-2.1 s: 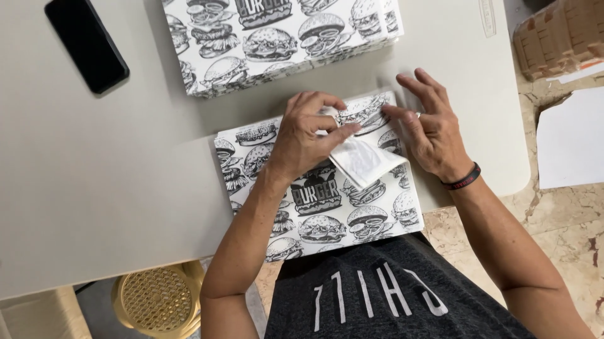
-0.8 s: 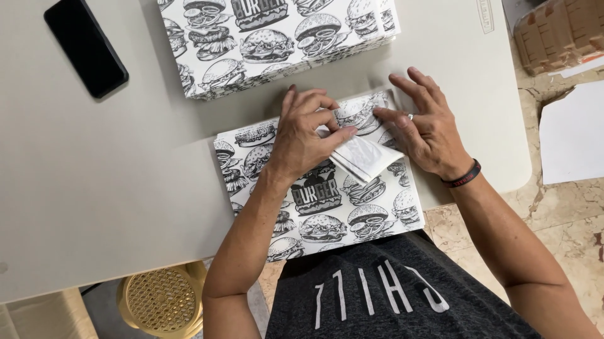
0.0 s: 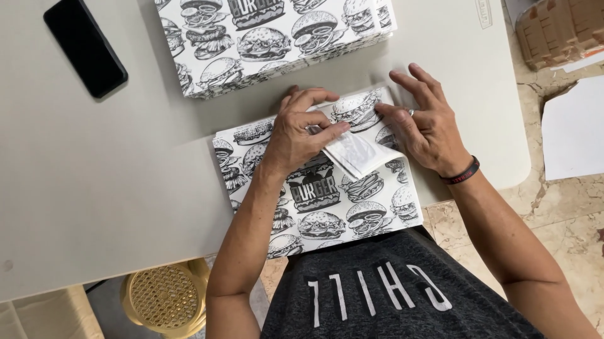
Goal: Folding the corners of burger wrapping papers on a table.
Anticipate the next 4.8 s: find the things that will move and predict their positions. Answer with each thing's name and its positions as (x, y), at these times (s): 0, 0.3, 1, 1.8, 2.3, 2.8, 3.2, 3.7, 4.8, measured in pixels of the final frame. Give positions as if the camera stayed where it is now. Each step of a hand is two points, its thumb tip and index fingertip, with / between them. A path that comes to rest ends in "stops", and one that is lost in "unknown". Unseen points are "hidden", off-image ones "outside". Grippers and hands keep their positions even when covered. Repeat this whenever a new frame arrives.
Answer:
left hand: (349, 127)/(328, 138) (348, 128)/(330, 136) (343, 131)/(338, 125) (339, 128)/(349, 115) (327, 128)/(339, 120) (341, 134)/(335, 141) (346, 140)/(332, 135) (336, 129)/(332, 145) (349, 132)/(332, 133)
right hand: (396, 112)/(377, 112) (399, 114)/(378, 106) (409, 118)/(385, 109) (393, 129)/(397, 132) (391, 133)/(399, 133) (390, 111)/(384, 104) (391, 120)/(371, 114) (402, 109)/(380, 104) (395, 115)/(377, 107)

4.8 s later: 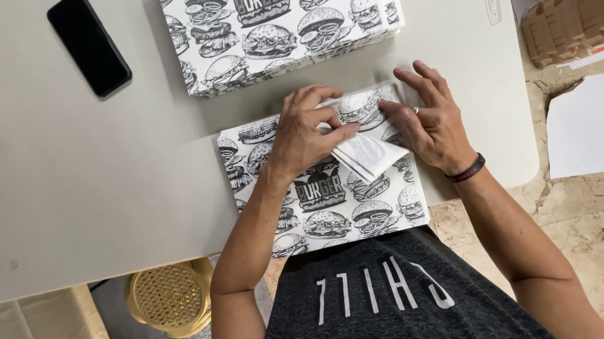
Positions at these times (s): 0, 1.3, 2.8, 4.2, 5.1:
left hand: (355, 130)/(337, 131) (360, 142)/(340, 136) (360, 135)/(339, 129) (353, 126)/(345, 103) (354, 127)/(347, 101)
right hand: (402, 113)/(383, 105) (417, 105)/(390, 99) (415, 105)/(388, 102) (415, 105)/(390, 104) (421, 103)/(392, 99)

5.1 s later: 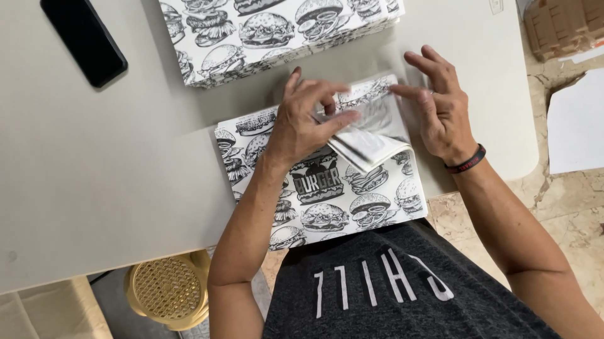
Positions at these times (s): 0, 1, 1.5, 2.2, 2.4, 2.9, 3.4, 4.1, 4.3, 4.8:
sheaf of burger-print wrapping papers: (320, 165) (319, 166) (319, 167) (319, 166) (319, 166) (320, 166) (320, 166) (312, 169) (308, 179) (304, 201)
left hand: (353, 118)/(347, 92) (351, 113)/(335, 127) (354, 115)/(342, 85) (356, 121)/(341, 100) (344, 114)/(336, 123) (353, 116)/(333, 119) (353, 112)/(335, 124) (278, 99)/(289, 58) (222, 150)/(184, 121) (226, 208)/(168, 175)
right hand: (421, 93)/(392, 90) (410, 100)/(385, 96) (422, 96)/(392, 90) (414, 98)/(386, 92) (417, 96)/(388, 94) (403, 109)/(377, 104) (405, 101)/(382, 97) (379, 127)/(386, 104) (384, 125)/(383, 112) (383, 170)/(376, 164)

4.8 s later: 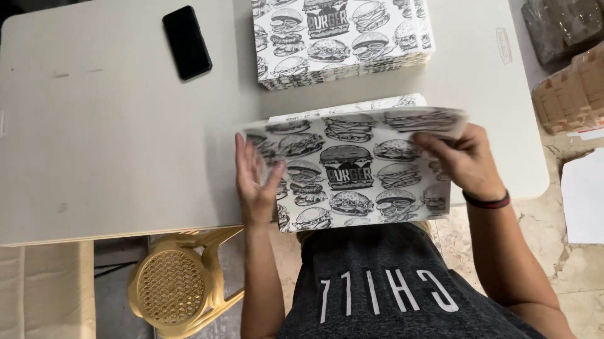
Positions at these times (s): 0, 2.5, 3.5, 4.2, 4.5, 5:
black smartphone: (187, 43) (196, 22) (185, 37) (198, 35) (200, 50) (200, 50)
sheaf of burger-print wrapping papers: (349, 166) (348, 6) (338, 3) (330, 18) stops
stack of burger-print wrapping papers: (347, 109) (347, 109) (347, 109) (347, 109) (347, 109) (362, 149)
left hand: (282, 164)/(237, 135) (196, 9)/(178, 1) (290, 78)/(272, 54) (191, 39)/(170, 36) (188, 43)/(165, 32) (318, 241)/(286, 173)
right hand: (422, 142)/(416, 137) (404, 4)/outside outside unknown

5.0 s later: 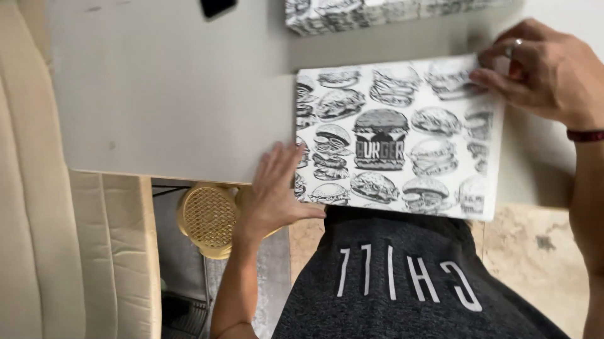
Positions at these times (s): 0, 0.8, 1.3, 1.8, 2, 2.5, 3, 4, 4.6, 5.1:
black smartphone: (217, 5) (217, 5) outside outside outside (162, 12) (169, 10) outside (210, 6) outside
left hand: (328, 219)/(304, 143) (239, 23)/(200, 4) outside outside outside (122, 9)/outside (121, 10)/outside outside outside (251, 114)/(229, 95)
right hand: (476, 77)/(485, 61) (488, 44)/(489, 42) (493, 48)/(489, 40) (497, 37)/(492, 37) (503, 36)/(496, 35) (503, 35)/(499, 36) (503, 35)/(498, 38) (504, 42)/(497, 40) (536, 71)/(526, 72) (458, 141)/(439, 60)

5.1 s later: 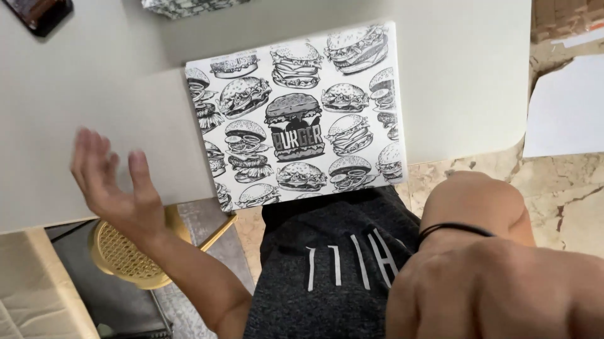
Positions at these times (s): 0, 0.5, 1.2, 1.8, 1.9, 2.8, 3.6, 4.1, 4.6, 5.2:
stack of burger-print wrapping papers: (296, 122) (296, 122) (296, 122) (292, 136) (295, 127) stops
left hand: (128, 150)/(89, 134) (177, 255)/(137, 240) (178, 140)/(156, 115) (199, 118)/(168, 90) (194, 80)/(186, 61) (233, 74)/(190, 37) (357, 67)/(343, 23) (331, 51)/(334, 69) (338, 55)/(331, 64) (337, 55)/(333, 60)
right hand: (336, 211)/(289, 121) (290, 233)/(266, 189) (401, 111)/(403, 86) (382, 80)/(397, 51) (373, 46)/(375, 16) (400, 25)/outside (368, 71)/(369, 39) (397, 60)/(372, 39) (389, 69)/(364, 39) (379, 61)/(356, 45)

